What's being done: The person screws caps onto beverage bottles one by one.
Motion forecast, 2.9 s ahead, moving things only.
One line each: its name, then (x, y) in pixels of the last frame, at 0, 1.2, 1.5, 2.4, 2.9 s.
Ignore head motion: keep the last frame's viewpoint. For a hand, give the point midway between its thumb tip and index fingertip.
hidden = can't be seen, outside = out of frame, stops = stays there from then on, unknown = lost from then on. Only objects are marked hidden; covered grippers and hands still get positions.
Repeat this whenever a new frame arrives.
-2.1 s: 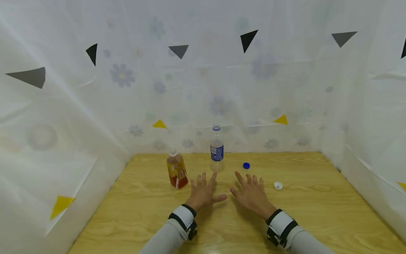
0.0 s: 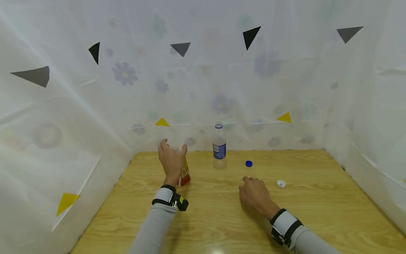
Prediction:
iced tea bottle with yellow and red label: (181, 170) (180, 168) (183, 167) (221, 175) (224, 180)

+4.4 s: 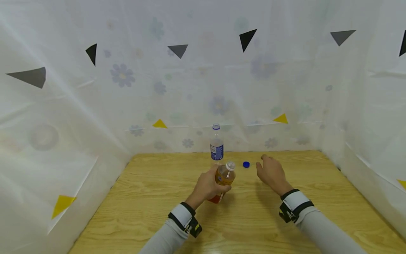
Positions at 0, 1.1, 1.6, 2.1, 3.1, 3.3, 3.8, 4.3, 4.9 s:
white bottle cap: hidden hidden hidden hidden hidden hidden (255, 175) (242, 160) (234, 162)
right hand: (261, 161) (280, 187) (279, 186) (273, 177) (264, 182) (260, 180) (255, 176) (243, 161) (234, 162)

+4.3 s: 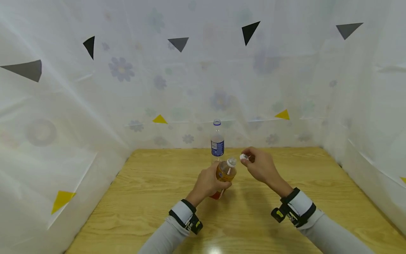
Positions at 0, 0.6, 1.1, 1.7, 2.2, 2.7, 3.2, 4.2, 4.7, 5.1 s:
white bottle cap: (244, 157) (235, 159) stops
right hand: (244, 157) (235, 159) (234, 161) stops

